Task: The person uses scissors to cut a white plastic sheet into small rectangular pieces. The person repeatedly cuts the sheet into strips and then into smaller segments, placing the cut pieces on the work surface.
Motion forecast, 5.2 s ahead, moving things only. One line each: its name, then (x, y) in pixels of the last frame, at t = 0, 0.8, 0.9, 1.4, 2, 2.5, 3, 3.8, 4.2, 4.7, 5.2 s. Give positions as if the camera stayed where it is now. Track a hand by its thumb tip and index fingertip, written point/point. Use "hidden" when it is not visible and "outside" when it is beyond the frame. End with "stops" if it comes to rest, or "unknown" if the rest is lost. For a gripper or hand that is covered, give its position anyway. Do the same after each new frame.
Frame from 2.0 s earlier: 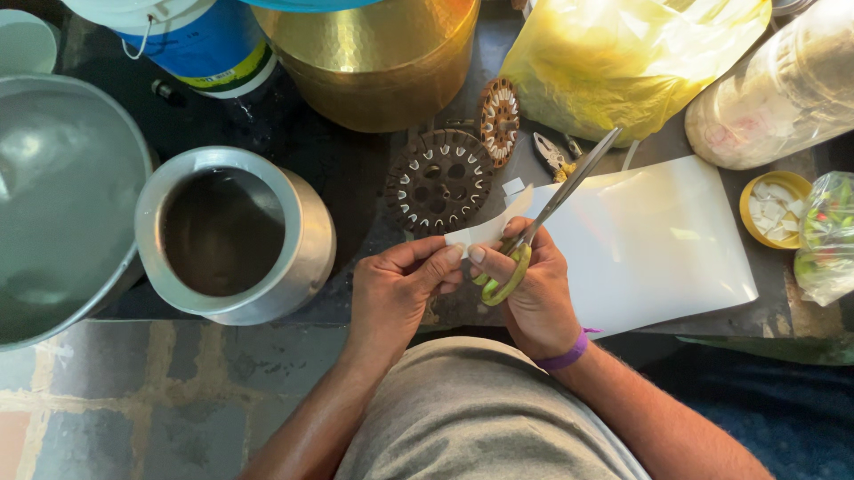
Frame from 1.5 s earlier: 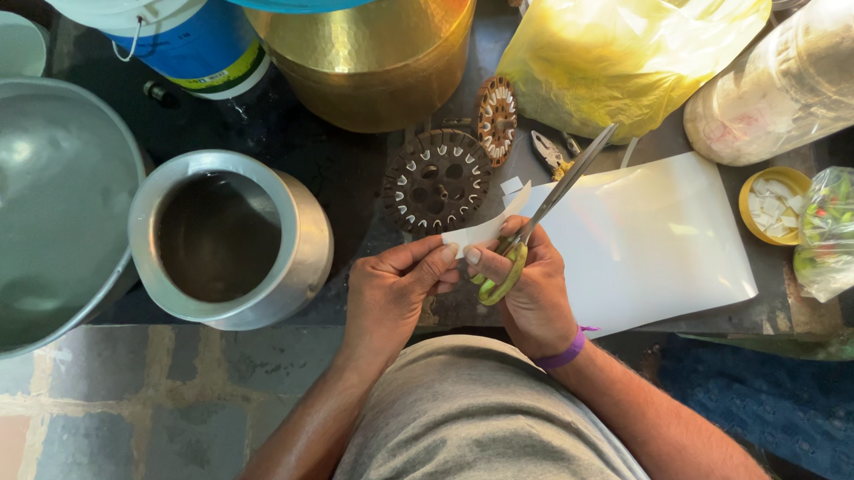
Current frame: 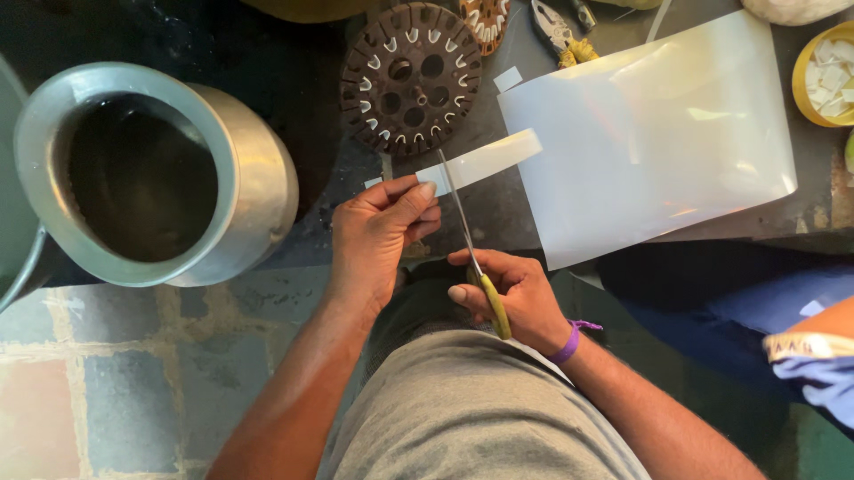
scissors with yellow-green handles: (475, 264) (473, 266) (473, 266) (472, 260) (481, 219) (444, 203) (445, 281) (541, 199) (538, 195) (548, 187) (545, 194)
white plastic strip: (482, 161) (485, 166) (476, 170) (479, 172) (451, 168) (467, 189) (443, 232) (495, 181) (490, 195) (494, 190) (498, 191)
left hand: (424, 189)/(428, 181) (429, 193)/(430, 185) (428, 193)/(431, 185) (427, 199)/(430, 192) (411, 207)/(414, 202) (369, 227)/(356, 182) (413, 257)/(415, 243) (458, 214)/(451, 180) (451, 223)/(437, 175) (452, 216)/(456, 194) (453, 213)/(458, 198)
right hand: (454, 295)/(451, 263) (453, 298)/(450, 268) (453, 297)/(452, 271) (450, 286)/(451, 265) (462, 250)/(473, 212) (458, 245)/(467, 196) (465, 252)/(452, 244) (487, 225)/(516, 197) (479, 229)/(502, 201) (492, 212)/(514, 186) (489, 217)/(515, 190)

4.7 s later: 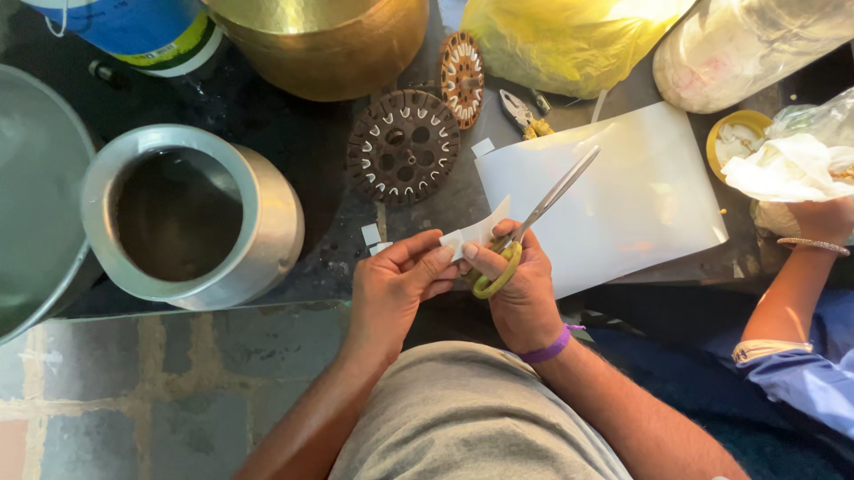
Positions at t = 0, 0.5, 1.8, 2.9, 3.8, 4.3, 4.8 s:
scissors with yellow-green handles: (523, 228) (521, 234) (501, 299) (456, 296) (450, 295) (450, 299) (438, 229)
white plastic strip: (478, 231) (482, 232) (460, 223) (467, 223) (463, 229) (461, 226) (477, 210)
left hand: (443, 252)/(445, 235) (444, 251)/(448, 239) (417, 233)/(419, 228) (420, 234)/(422, 232) (413, 242)/(414, 240) (413, 242)/(416, 241) (378, 251)/(377, 234)
right hand: (477, 249)/(495, 228) (475, 253)/(496, 231) (474, 314)/(477, 295) (439, 318)/(437, 308) (434, 317)/(436, 310) (436, 319)/(438, 311) (455, 257)/(454, 217)

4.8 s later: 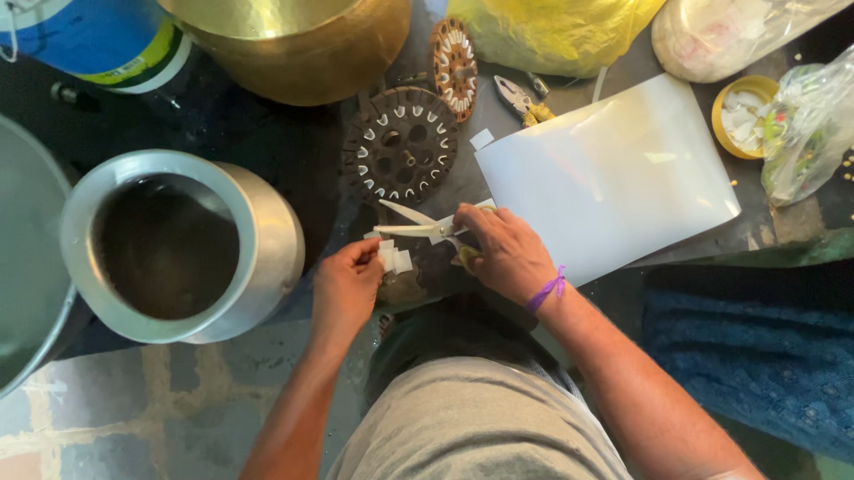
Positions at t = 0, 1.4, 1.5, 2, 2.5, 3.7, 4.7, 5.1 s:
scissors with yellow-green handles: (442, 231) (540, 239) (539, 238) (537, 246) (538, 249) (532, 252) (539, 252) (505, 307)
white plastic strip: (480, 209) (502, 241) (500, 238) (499, 241) (499, 247) (494, 251) (485, 251) (463, 230)
left hand: (381, 256)/(378, 239) (458, 265)/(448, 234) (459, 266)/(447, 234) (459, 273)/(470, 266) (456, 271)/(465, 263) (451, 274)/(460, 266) (443, 271)/(445, 262) (423, 251)/(425, 244)
right hand: (461, 258)/(457, 218) (478, 272)/(500, 239) (480, 270)/(497, 236) (484, 270)/(488, 250) (487, 274)/(489, 257) (480, 278)/(487, 260) (491, 279)/(496, 256) (490, 340)/(482, 291)

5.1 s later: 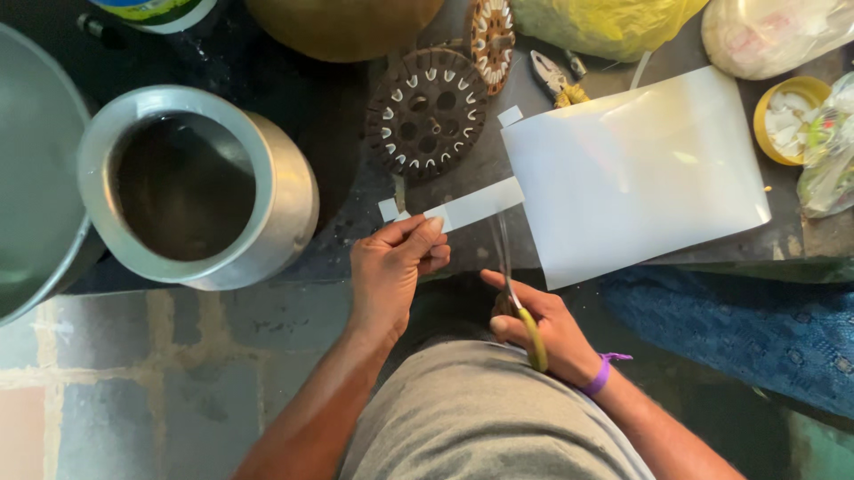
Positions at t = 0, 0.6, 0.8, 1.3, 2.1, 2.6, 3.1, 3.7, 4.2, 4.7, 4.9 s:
scissors with yellow-green handles: (511, 289) (487, 291) (487, 292) (480, 290) (457, 245) (481, 297) (573, 240) (555, 234) stops
white plastic strip: (476, 205) (491, 207) (490, 210) (489, 217) (476, 223) (477, 256) (490, 234) (507, 240) stops
left hand: (434, 222)/(436, 217) (448, 223)/(450, 218) (448, 224)/(450, 219) (446, 231)/(450, 231) (378, 247)/(358, 207) (445, 264)/(443, 257) (461, 250)/(458, 236) (451, 240)/(467, 236) (474, 253)/(480, 242) stops
right hand: (493, 320)/(489, 271) (467, 323)/(463, 285) (466, 321)/(462, 291) (462, 315)/(460, 293) (464, 279)/(476, 234) (499, 280)/(489, 269) (520, 248)/(553, 233) (499, 251)/(522, 215) stops

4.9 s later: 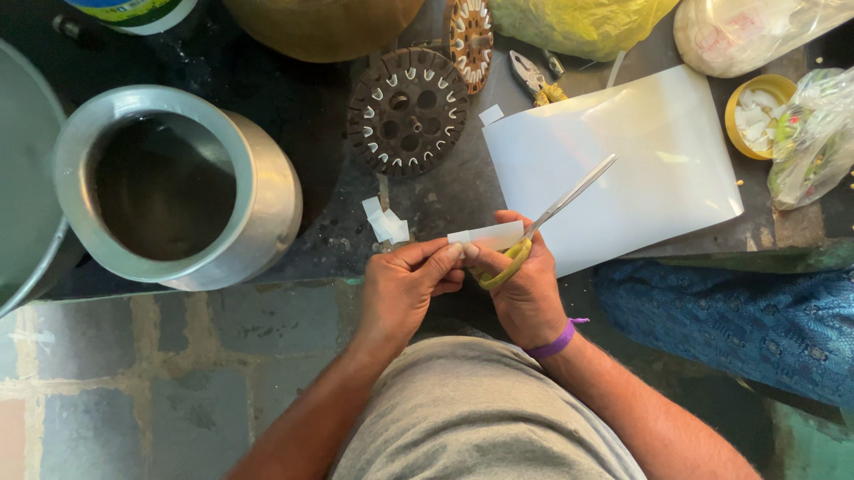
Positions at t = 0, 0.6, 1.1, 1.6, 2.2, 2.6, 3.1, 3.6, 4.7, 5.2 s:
scissors with yellow-green handles: (532, 229) (532, 229) (486, 286) (476, 279) (476, 282) (462, 235) (464, 283) (478, 292) (483, 308) (487, 309)
white plastic strip: (487, 236) (479, 233) (455, 199) (472, 202) (473, 211) (474, 211) (464, 267) (472, 271) (474, 286) (474, 285)
small white plastic piece: hidden hidden hidden hidden hidden hidden (396, 225) (431, 218) (450, 213) (450, 213)
left hand: (454, 250)/(460, 241) (445, 243)/(452, 237) (418, 214)/(423, 208) (434, 217)/(440, 212) (438, 226)/(444, 224) (386, 235)/(383, 224) (363, 254)/(367, 218) (409, 264)/(419, 216) (425, 265)/(436, 221) (369, 231)/(356, 176)
right hand: (476, 248)/(498, 213) (478, 252)/(505, 215) (471, 320)/(466, 273) (457, 314)/(454, 274) (459, 311)/(458, 289) (466, 273)/(483, 217) (485, 281)/(473, 264) (493, 285)/(488, 270) (500, 294)/(492, 280) (495, 292)/(493, 281)

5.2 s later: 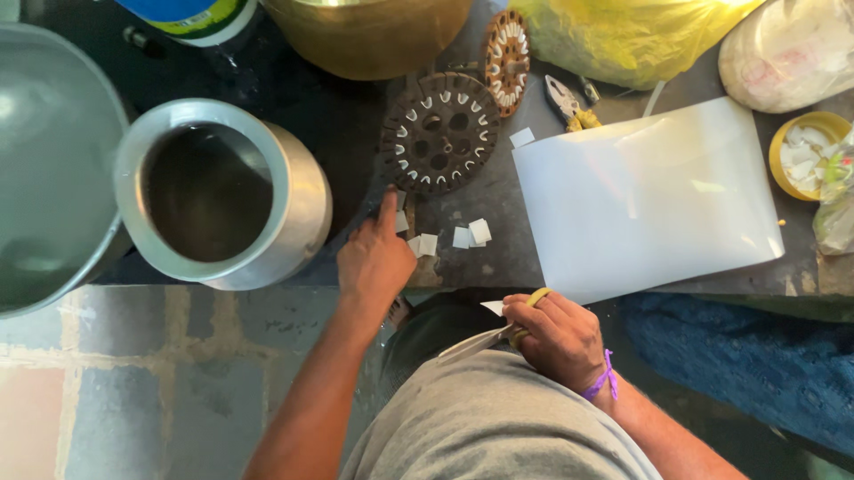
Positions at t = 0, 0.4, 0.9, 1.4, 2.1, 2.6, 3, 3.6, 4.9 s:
scissors with yellow-green handles: (504, 332) (507, 326) (493, 324) (498, 302) (545, 252) (549, 257) (555, 260) (559, 256) (493, 300)
white plastic strip: (494, 307) (498, 303) (492, 291) (480, 267) (491, 260) (493, 260) (494, 260) (497, 261) (484, 222)
small white plastic piece: (400, 221) (405, 246) (399, 253) (399, 253) (399, 253) (399, 253) (399, 253) (399, 253) hidden
left hand: (393, 243)/(386, 189) (396, 275)/(389, 229) (472, 301)/(476, 284) (469, 272)/(475, 260) (452, 262)/(471, 258) (467, 272)/(477, 261) (469, 273)/(479, 262) (468, 273)/(478, 261) (458, 231)/(462, 221)
right hand: (514, 316)/(513, 305) (520, 313)/(517, 302) (509, 305)/(495, 285) (513, 282)/(511, 251) (490, 278)/(511, 231) (492, 275)/(518, 235) (495, 274)/(522, 237) (495, 272)/(522, 236) (472, 333)/(473, 292)

